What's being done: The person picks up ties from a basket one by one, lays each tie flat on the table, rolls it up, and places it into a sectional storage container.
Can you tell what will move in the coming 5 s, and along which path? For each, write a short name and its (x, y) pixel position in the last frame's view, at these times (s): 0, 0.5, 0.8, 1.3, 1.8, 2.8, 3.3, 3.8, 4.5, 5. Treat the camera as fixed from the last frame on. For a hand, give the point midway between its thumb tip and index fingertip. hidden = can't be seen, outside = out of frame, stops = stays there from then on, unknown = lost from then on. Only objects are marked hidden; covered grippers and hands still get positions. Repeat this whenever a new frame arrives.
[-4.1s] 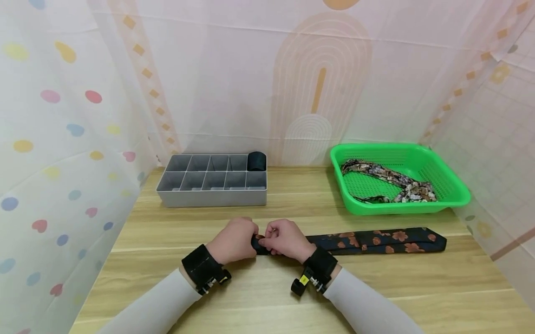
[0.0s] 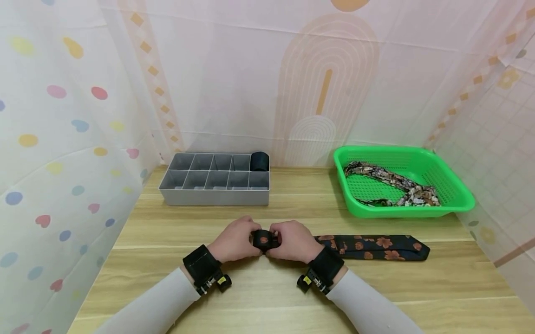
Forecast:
dark tie with orange flowers: (341, 246) (340, 244) (337, 244) (335, 244) (334, 243) (328, 243) (327, 242) (326, 242) (321, 241) (321, 241)

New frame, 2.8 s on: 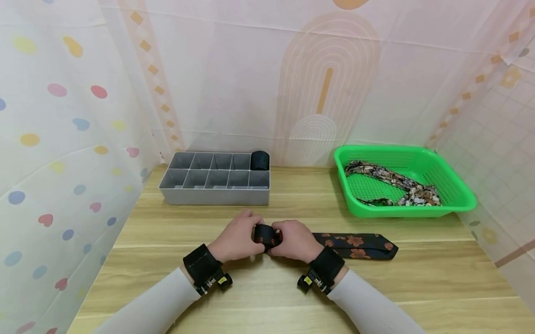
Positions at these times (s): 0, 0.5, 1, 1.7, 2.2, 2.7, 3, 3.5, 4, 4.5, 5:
dark tie with orange flowers: (328, 242) (328, 242) (326, 242) (321, 241) (321, 240) (321, 240) (320, 239) (266, 231) stops
right hand: (260, 246) (258, 246) (255, 237) (260, 245) (260, 246) (254, 242) (252, 236) (258, 238) (255, 245) (257, 243) (252, 235)

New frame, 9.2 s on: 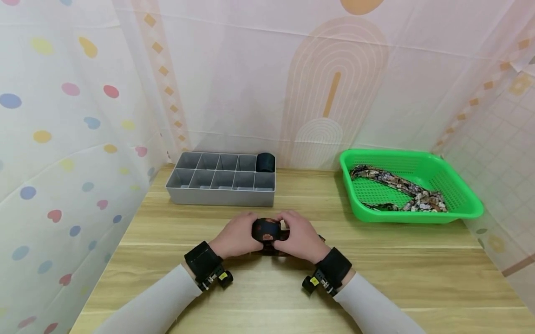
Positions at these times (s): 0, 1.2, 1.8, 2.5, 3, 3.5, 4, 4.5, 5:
left hand: (250, 235) (248, 239) (250, 241) (251, 232) (251, 233) (253, 236) (251, 233) (257, 233) (253, 219)

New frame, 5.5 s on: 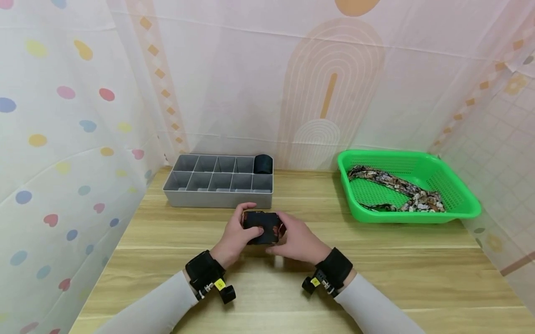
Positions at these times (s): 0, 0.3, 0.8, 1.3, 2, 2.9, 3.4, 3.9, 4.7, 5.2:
dark tie with orange flowers: (262, 228) (260, 225) (262, 227) (266, 225) (257, 199) (263, 180) (265, 177) (267, 180) (267, 182) (262, 184)
left hand: (247, 216) (245, 215) (248, 216) (252, 218) (240, 191) (246, 170) (250, 173) (252, 178) (254, 179) (299, 180)
right hand: (255, 230) (260, 219) (262, 222) (264, 221) (267, 216) (266, 220) (266, 224) (265, 225) (269, 220) (349, 180)

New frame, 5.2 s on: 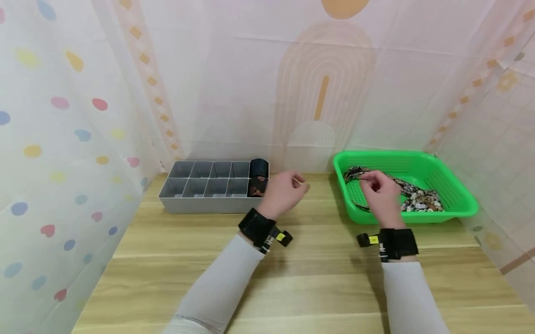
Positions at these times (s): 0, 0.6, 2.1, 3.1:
brown and white patterned tie: (406, 190) (406, 190) (393, 194) (395, 194)
left hand: (294, 183) (338, 199) (329, 191) (333, 184)
right hand: (344, 181) (350, 198) (347, 182) (338, 179)

